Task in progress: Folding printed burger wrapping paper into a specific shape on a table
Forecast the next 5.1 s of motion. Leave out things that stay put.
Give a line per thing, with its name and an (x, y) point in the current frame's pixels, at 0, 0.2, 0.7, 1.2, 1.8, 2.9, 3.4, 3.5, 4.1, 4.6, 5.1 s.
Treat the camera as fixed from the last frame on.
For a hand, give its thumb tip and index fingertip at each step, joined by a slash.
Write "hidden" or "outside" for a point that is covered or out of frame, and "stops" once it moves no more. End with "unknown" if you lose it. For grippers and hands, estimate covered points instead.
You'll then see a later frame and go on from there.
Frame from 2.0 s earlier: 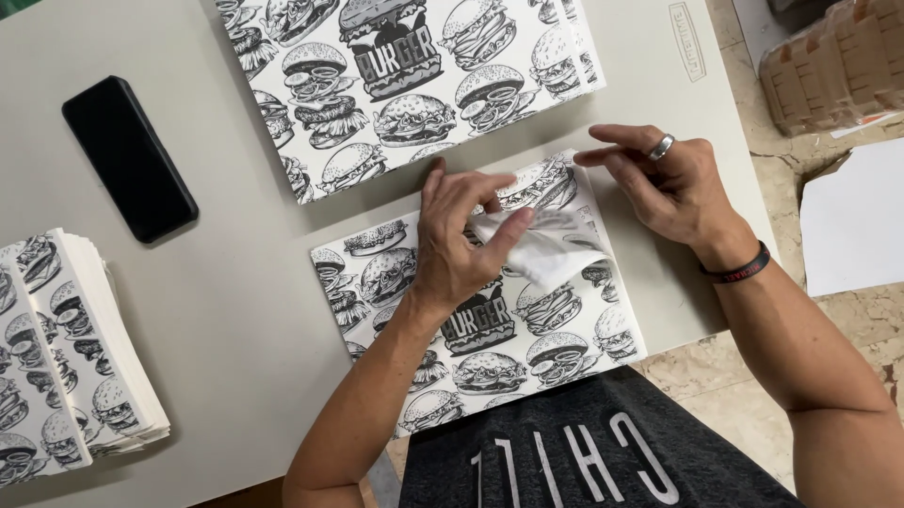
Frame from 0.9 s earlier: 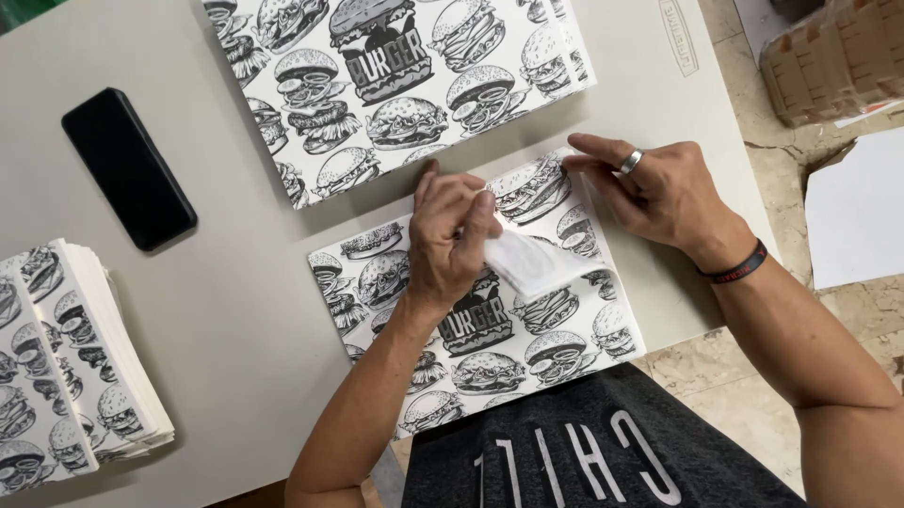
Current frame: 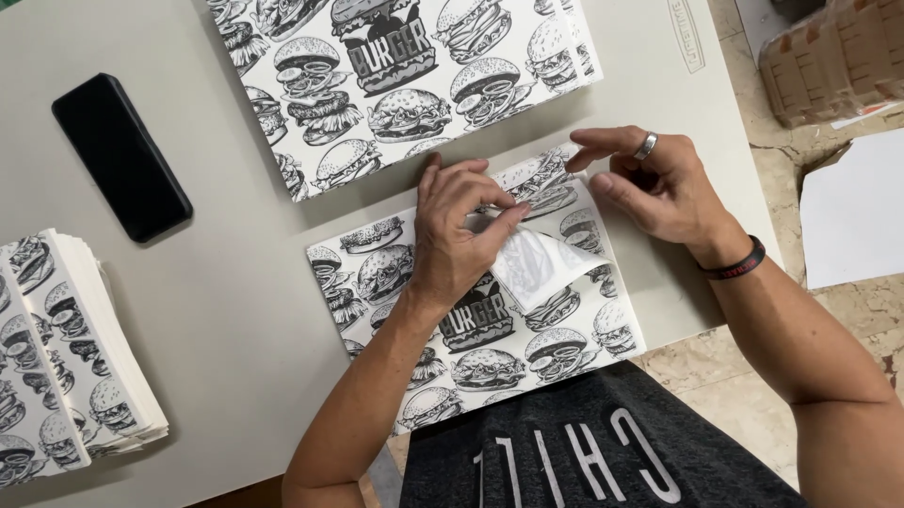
left hand: (526, 208)/(508, 199) (526, 208)/(514, 206) (523, 210)/(515, 208) (507, 200)/(499, 237) (521, 203)/(504, 183) (526, 206)/(497, 224) (526, 199)/(498, 232) (528, 202)/(497, 233) (522, 199)/(496, 235) (515, 197)/(496, 201) (519, 194)/(494, 234)
right hand: (585, 183)/(570, 138) (601, 158)/(578, 128) (602, 151)/(584, 123) (586, 167)/(569, 142) (606, 155)/(589, 128) (584, 176)/(565, 153) (579, 177)/(556, 152) (575, 178)/(551, 156) (590, 164)/(568, 137) (594, 161)/(572, 138) (572, 181)/(550, 164)

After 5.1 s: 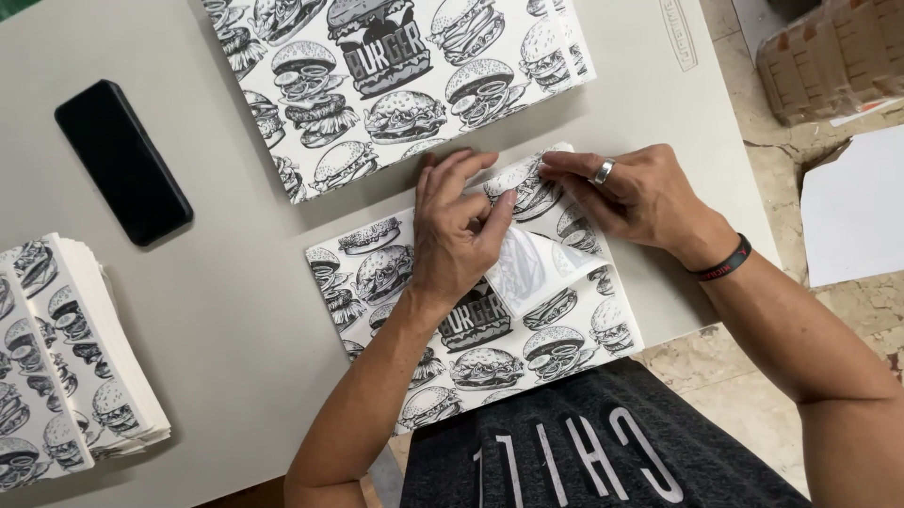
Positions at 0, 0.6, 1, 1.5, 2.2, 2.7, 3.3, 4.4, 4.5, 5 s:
left hand: (514, 193)/(490, 232) (508, 191)/(487, 230) (510, 196)/(486, 214) (512, 194)/(482, 232) (510, 192)/(489, 228) (519, 198)/(492, 225) (514, 194)/(487, 230) stops
right hand: (566, 179)/(544, 162) (578, 160)/(555, 138) (583, 160)/(560, 139) (574, 168)/(551, 148) (586, 160)/(560, 141) (586, 162)/(573, 129) (582, 167)/(556, 148) (577, 167)/(551, 144) (584, 161)/(562, 136) (589, 158)/(565, 133)

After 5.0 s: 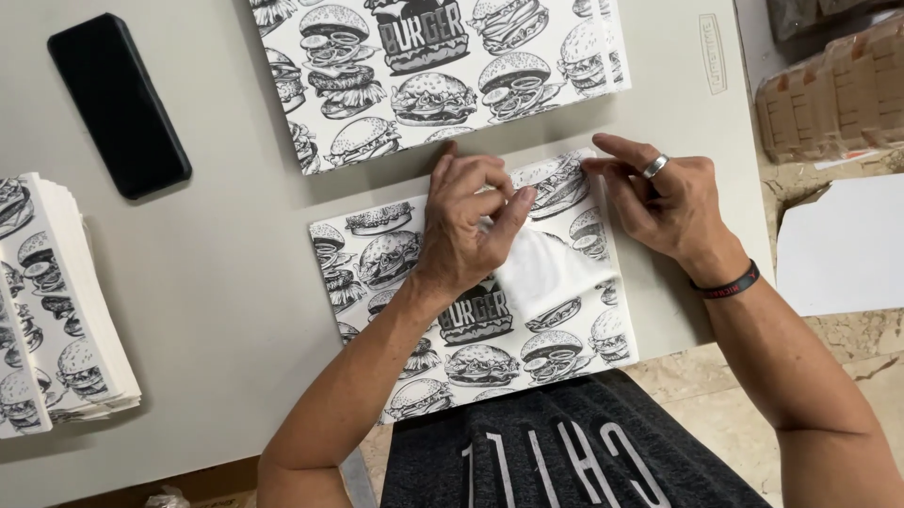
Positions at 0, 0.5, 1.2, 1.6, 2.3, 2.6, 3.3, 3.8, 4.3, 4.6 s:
left hand: (530, 194)/(499, 226) (540, 201)/(510, 215) (542, 204)/(538, 184) (543, 210)/(551, 185) (542, 216)/(541, 212) (532, 236)/(525, 238) (539, 224)/(536, 223) (506, 200)/(515, 222) (538, 200)/(510, 228) (544, 213)/(518, 191)
right hand: (614, 168)/(595, 140) (617, 166)/(602, 136) (570, 204)/(593, 215) (573, 207)/(608, 221) (581, 211)/(588, 205) (584, 200)/(587, 211) (588, 200)/(593, 208) (609, 195)/(592, 179) (596, 192)/(575, 174) (624, 168)/(607, 156)

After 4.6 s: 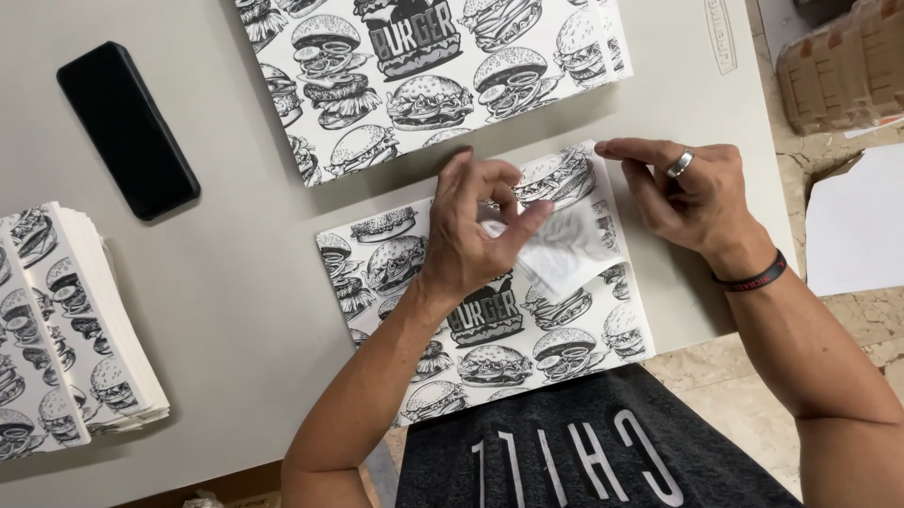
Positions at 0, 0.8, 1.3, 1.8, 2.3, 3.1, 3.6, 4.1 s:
left hand: (547, 211)/(520, 189) (540, 197)/(519, 204) (536, 191)/(509, 221) (536, 188)/(509, 223) (533, 189)/(514, 207) (537, 188)/(507, 223) (542, 196)/(512, 218) (543, 198)/(541, 182)
right hand: (629, 158)/(611, 148) (620, 172)/(595, 157) (620, 169)/(596, 159) (616, 170)/(589, 158) (616, 170)/(592, 157) (612, 171)/(589, 157) (619, 180)/(606, 146) (582, 204)/(596, 212)

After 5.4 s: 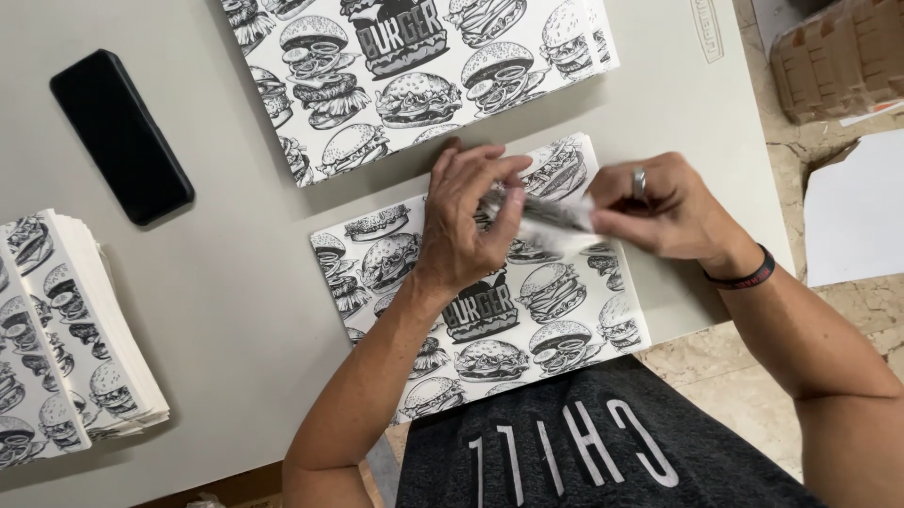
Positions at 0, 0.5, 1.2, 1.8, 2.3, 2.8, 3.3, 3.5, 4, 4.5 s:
left hand: (519, 194)/(529, 164) (525, 192)/(510, 228) (532, 198)/(510, 184) (533, 193)/(502, 224) (528, 187)/(506, 218) (532, 188)/(505, 220) (532, 187)/(503, 223) (532, 190)/(505, 221) (528, 186)/(505, 222) (532, 191)/(509, 206)
right hand: (584, 214)/(589, 219) (602, 166)/(579, 149) (606, 159)/(583, 148) (615, 151)/(591, 138) (602, 163)/(580, 150) (587, 181)/(564, 171) (603, 164)/(581, 149) (595, 173)/(571, 162) (598, 161)/(576, 148) (609, 156)/(585, 146)

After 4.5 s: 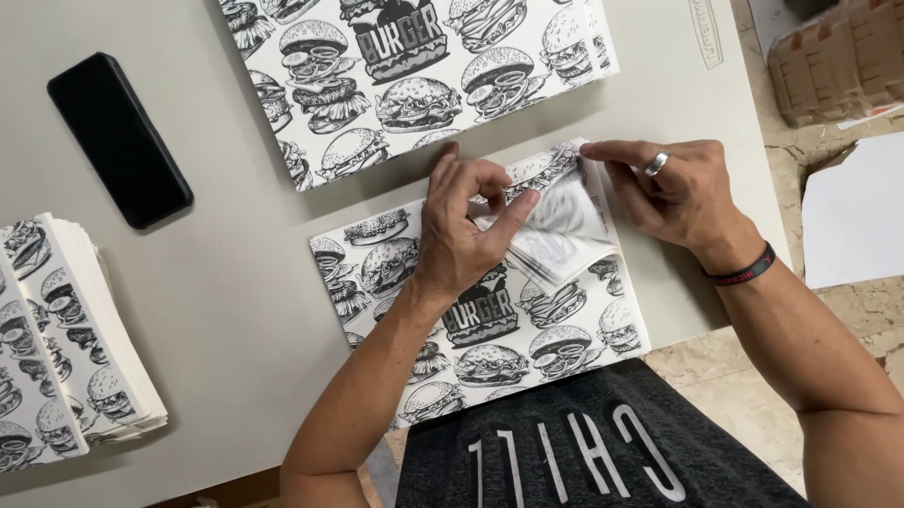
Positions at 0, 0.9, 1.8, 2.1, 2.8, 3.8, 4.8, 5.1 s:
left hand: (532, 195)/(508, 209) (529, 190)/(501, 223) (529, 192)/(499, 225) (527, 196)/(505, 212) (532, 195)/(506, 207) (533, 189)/(505, 226) stops
right hand: (609, 160)/(585, 150) (595, 171)/(571, 157) (604, 162)/(579, 153) (605, 161)/(582, 151) (606, 158)/(582, 146) (608, 168)/(590, 137) (600, 176)/(575, 153) (612, 163)/(593, 127)

